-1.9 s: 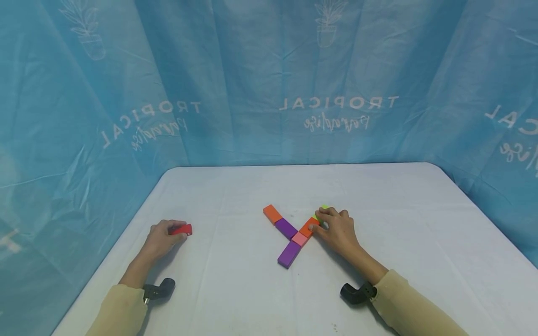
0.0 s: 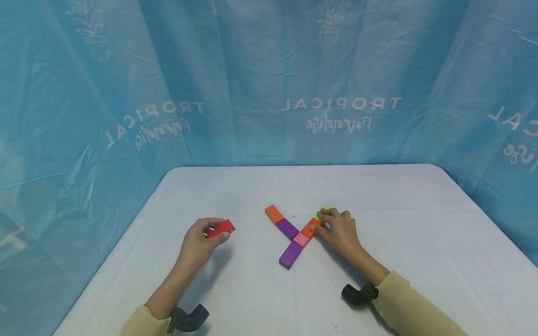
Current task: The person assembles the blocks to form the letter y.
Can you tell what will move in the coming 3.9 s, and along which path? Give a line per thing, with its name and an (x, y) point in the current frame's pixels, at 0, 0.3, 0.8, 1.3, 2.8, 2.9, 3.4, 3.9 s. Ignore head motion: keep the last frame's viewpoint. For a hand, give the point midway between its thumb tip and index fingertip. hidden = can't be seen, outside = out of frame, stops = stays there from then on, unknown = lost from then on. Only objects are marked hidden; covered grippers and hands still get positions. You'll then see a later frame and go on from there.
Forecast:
red rectangular block: (221, 229) (232, 234) (248, 249) (259, 263) (268, 275) stops
left hand: (220, 228) (231, 233) (248, 246) (260, 261) (267, 269) (266, 268) (262, 268) (262, 274)

